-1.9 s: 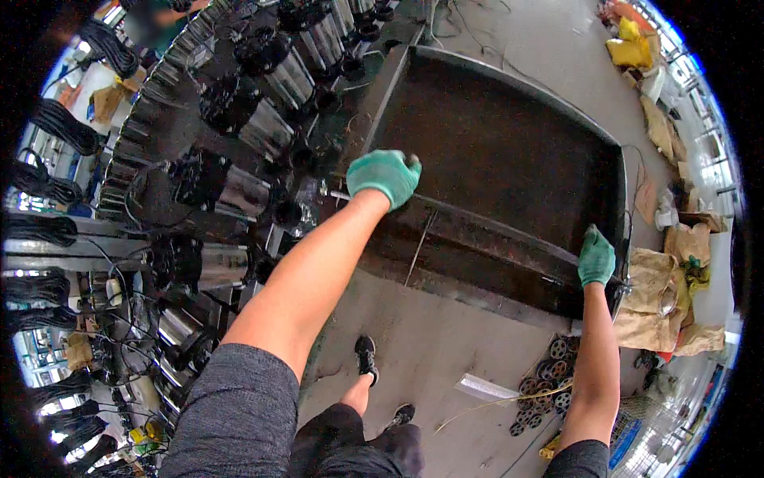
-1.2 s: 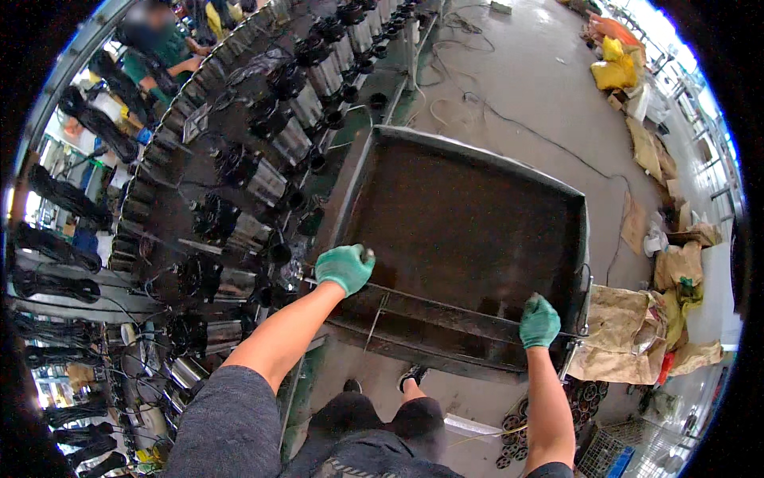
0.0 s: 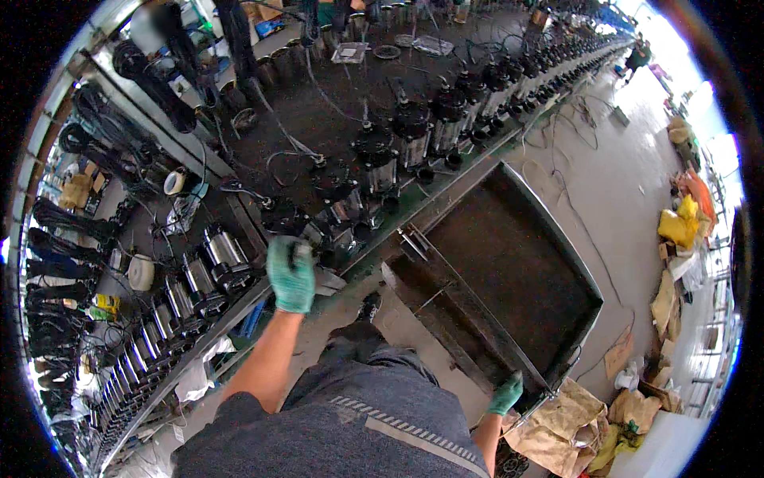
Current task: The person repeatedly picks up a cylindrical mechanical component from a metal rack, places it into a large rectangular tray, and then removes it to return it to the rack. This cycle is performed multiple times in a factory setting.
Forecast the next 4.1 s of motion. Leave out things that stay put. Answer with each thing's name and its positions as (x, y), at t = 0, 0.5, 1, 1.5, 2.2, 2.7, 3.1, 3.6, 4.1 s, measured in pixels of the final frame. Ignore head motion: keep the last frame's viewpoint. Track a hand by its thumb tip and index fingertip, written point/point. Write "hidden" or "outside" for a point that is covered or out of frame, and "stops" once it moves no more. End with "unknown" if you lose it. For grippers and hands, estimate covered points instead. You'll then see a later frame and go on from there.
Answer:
steel cylindrical pump with black ends: (295, 229) (312, 239) (419, 311) (449, 313) (451, 314) (439, 301) stops
metal tube fitting with valve: hidden hidden hidden hidden hidden hidden (513, 378) (483, 357) (478, 354)
left hand: (303, 244)/(300, 245) (297, 223)/(307, 228) (382, 248)/(389, 271) (416, 267)/(404, 272) (426, 310)/(425, 277) (421, 301)/(418, 269) stops
right hand: (519, 371)/(511, 367) (475, 341)/(467, 344) (463, 350)/(465, 333) (487, 336)/(495, 330) (489, 348)/(502, 345) (517, 407)/(519, 410) (514, 389)/(516, 383) (487, 359)/(487, 353) (494, 351)/(487, 351)

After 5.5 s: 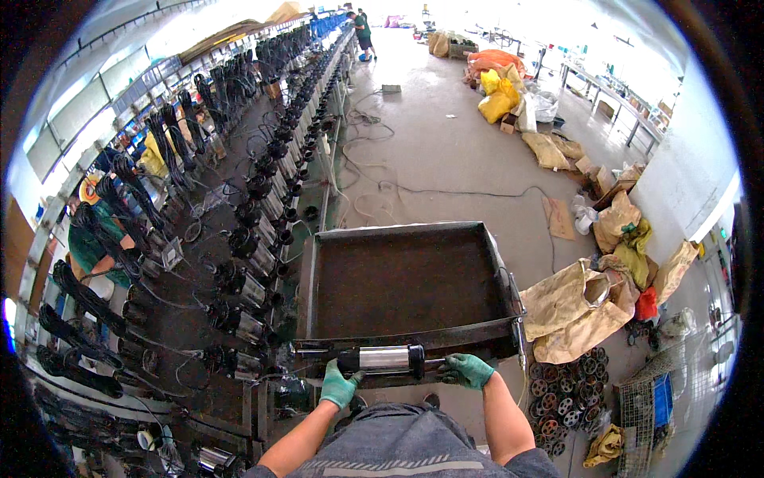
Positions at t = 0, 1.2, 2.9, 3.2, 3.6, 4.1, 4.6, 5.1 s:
air nozzle with yellow hose: (521, 343) (521, 343) (521, 343) (519, 344) (504, 340) (463, 380) (461, 382) (468, 381)
right hand: (448, 352)/(446, 360) (435, 352)/(435, 355) (440, 351)/(442, 356) (511, 355)/(521, 353) (491, 324)/(493, 325) (455, 350)/(448, 354) (454, 352)/(446, 356) (456, 354)/(455, 353)

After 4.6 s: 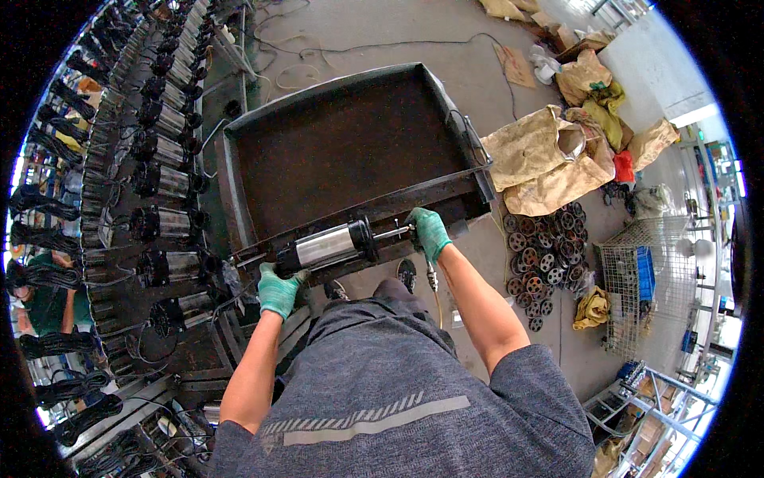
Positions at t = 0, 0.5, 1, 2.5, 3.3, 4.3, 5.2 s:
air nozzle with yellow hose: (427, 257) (435, 257) (492, 205) (489, 196) stops
metal tube fitting with T-handle: (251, 259) (251, 259) (251, 259) (252, 274) (275, 271) stops
left hand: (306, 273)/(274, 263) (305, 273)/(277, 262) (303, 275)/(276, 264) (244, 280)/(241, 278) (264, 271)/(266, 271) (264, 278)/(265, 259) (275, 278)/(265, 271)
right hand: (413, 218)/(405, 224) (416, 221)/(415, 220) (482, 179)/(485, 177) (343, 211)/(350, 207) (344, 211)/(352, 208) (344, 214)/(351, 214) (346, 218)/(353, 215)

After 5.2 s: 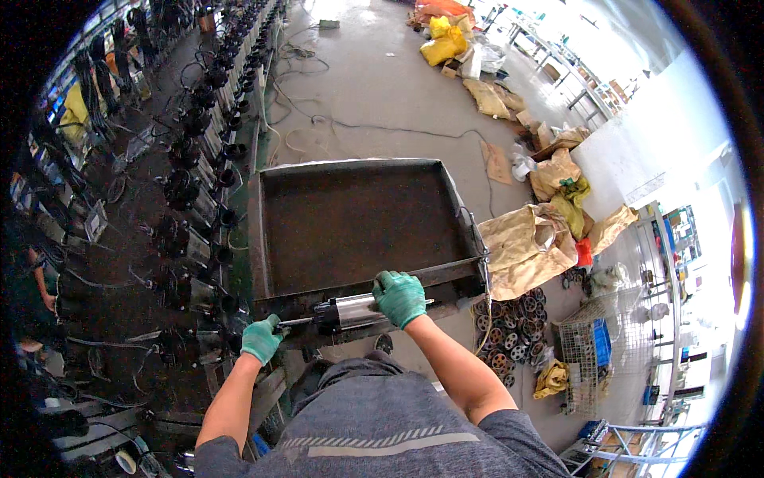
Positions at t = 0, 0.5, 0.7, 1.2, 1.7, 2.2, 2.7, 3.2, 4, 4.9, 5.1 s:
small metal wrench: hidden hidden hidden hidden hidden hidden hidden hidden (242, 312) (344, 319) (318, 330)
left hand: (289, 332)/(277, 324) (284, 328)/(278, 315) (287, 328)/(276, 312) (284, 323)/(283, 322) (283, 335)/(274, 325) (279, 321)/(280, 329) (282, 335)/(283, 330) (283, 326)/(279, 326) (249, 312)/(249, 309) (346, 309)/(335, 291) (295, 307)/(306, 306)
right hand: (378, 285)/(383, 283) (374, 283)/(381, 282) (375, 283)/(382, 282) (374, 283)/(381, 283) (374, 284)/(381, 284) (374, 283)/(380, 283) (373, 283)/(379, 284) (370, 283)/(377, 284) (413, 270)/(412, 265) (360, 345)/(350, 331) (339, 356)/(329, 338)

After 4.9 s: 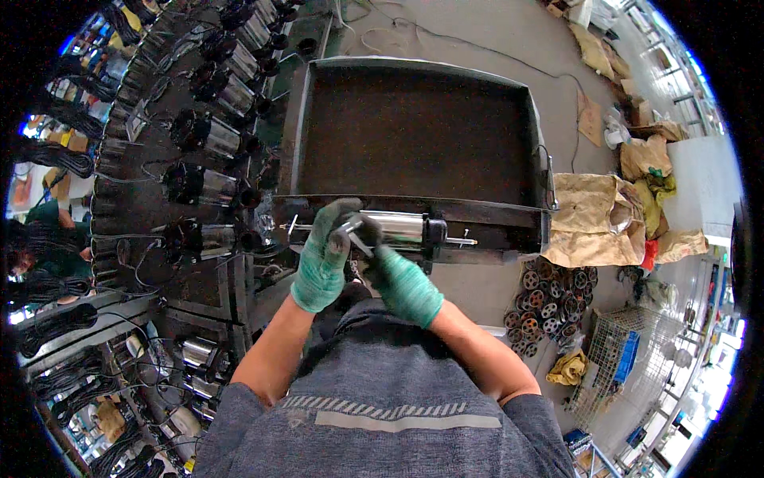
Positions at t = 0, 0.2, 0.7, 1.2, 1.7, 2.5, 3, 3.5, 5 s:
steel cylindrical pump with black ends: (398, 229) (398, 229) (388, 231) (390, 230) (387, 230) (392, 229) (392, 229) (392, 229) (418, 158)
small metal wrench: (356, 238) (325, 243) (277, 227) (284, 227) (286, 228) (411, 225) (268, 225) hidden hidden
left hand: (350, 229)/(348, 202) (301, 212)/(317, 213) (279, 211)/(283, 221) (287, 212)/(291, 225) (290, 213)/(293, 225) (394, 199)/(399, 184) (282, 239)/(269, 233) (295, 285)/(278, 262) (322, 172)/(317, 171)
right hand: (372, 271)/(366, 251) (345, 277)/(339, 254) (417, 215)/(419, 209) (420, 213)/(421, 209) (417, 214)/(419, 207) (426, 272)/(426, 255) (535, 256)/(542, 254) (445, 239)/(448, 218) (444, 154)/(446, 136)

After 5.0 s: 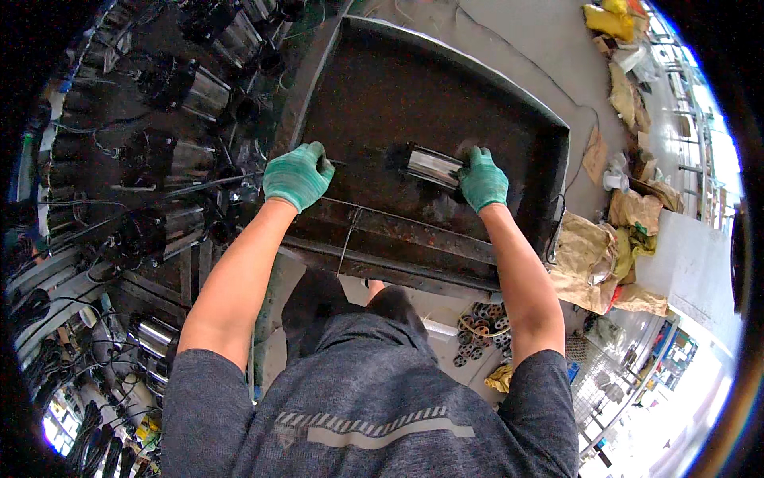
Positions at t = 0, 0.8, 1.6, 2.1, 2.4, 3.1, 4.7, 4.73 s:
left hand: (323, 161)/(317, 157) (319, 157)/(307, 158) (310, 154)/(297, 156) (308, 154)/(296, 157) (306, 154)/(295, 158) (299, 148)/(286, 147) (305, 153)/(293, 155) (305, 153)/(293, 156)
right hand: (463, 172)/(471, 152) (523, 216)/(527, 209) (514, 217)/(515, 220) stops

